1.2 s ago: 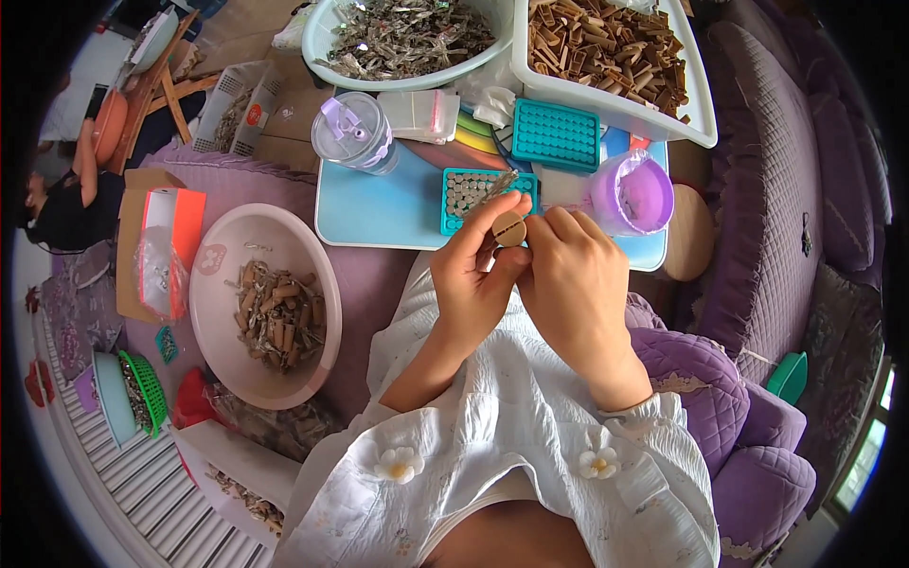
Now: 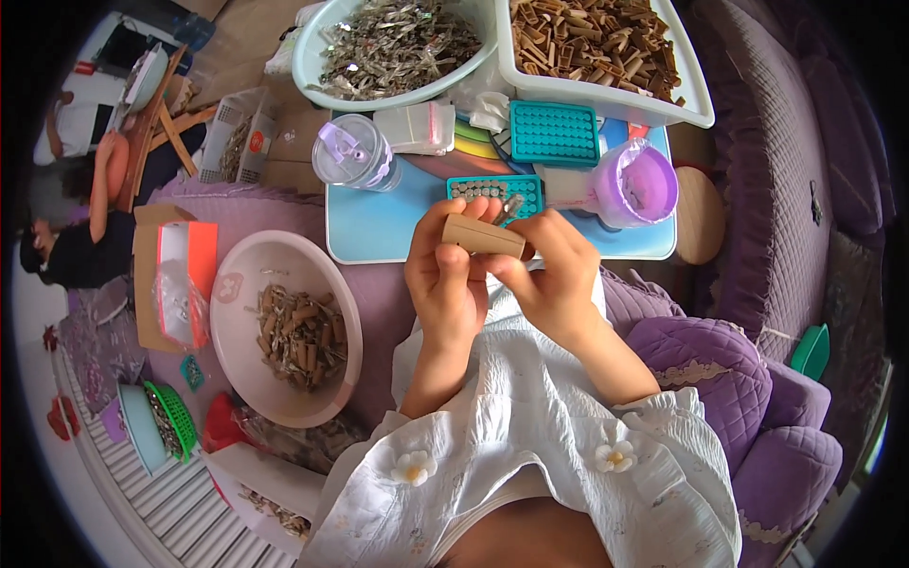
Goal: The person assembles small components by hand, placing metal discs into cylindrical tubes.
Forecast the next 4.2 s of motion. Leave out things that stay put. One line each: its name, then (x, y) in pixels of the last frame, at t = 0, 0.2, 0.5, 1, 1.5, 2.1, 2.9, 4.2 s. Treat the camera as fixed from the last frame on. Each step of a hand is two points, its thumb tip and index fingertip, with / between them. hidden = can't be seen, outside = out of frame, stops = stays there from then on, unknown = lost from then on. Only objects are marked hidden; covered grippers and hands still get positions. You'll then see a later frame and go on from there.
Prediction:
brown cylindrical tube with clear wired attachment: (483, 237) (521, 237) (538, 265) (517, 302) (523, 236) (502, 227) (479, 328) (461, 228)
left hand: (447, 251)/(459, 201) (518, 264)/(494, 220) (485, 300)/(504, 210) (533, 295)/(557, 249) (560, 257)/(530, 199) (512, 248)/(488, 206) (528, 375)/(508, 265) (468, 237)/(461, 202)
right hand: (483, 260)/(511, 239) (518, 254)/(517, 222) (543, 292)/(518, 249) (509, 320)/(491, 295) (521, 241)/(502, 235) (521, 232)/(521, 243) (471, 344)/(459, 312) (632, 178)/(633, 178)

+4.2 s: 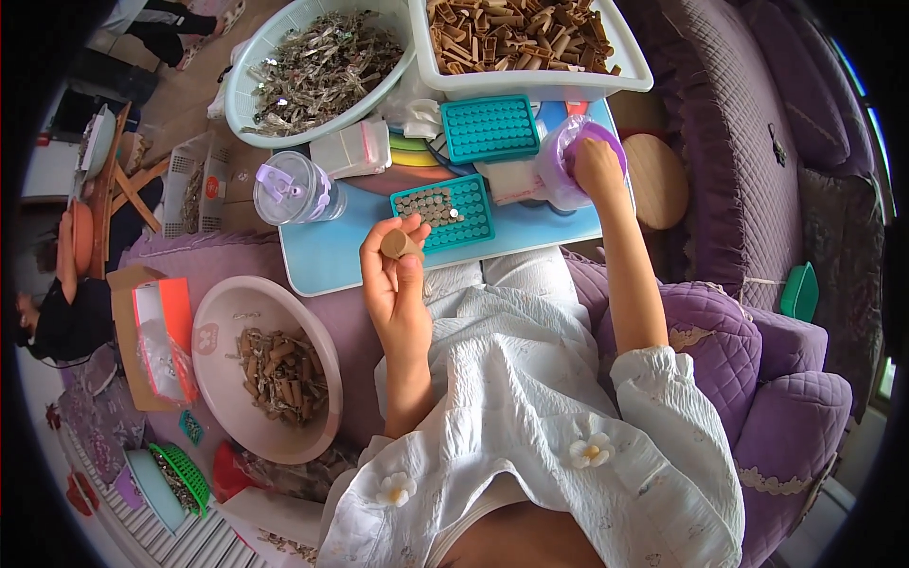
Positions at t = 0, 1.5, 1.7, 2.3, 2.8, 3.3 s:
brown cylindrical tube with clear wired attachment: (399, 246) (441, 269) (451, 274) (394, 256) (245, 377) (253, 355)
left hand: (407, 254)/(395, 221) (421, 258)/(452, 230) (435, 260)/(465, 236) (401, 257)/(399, 229) (247, 367)/(242, 368) (257, 345)/(254, 347)
right hand: (578, 157)/(580, 156) (461, 256)/(469, 247) (468, 264)/(474, 253) (472, 215)/(473, 197) (531, 43)/(538, 41) (528, 35)/(537, 24)

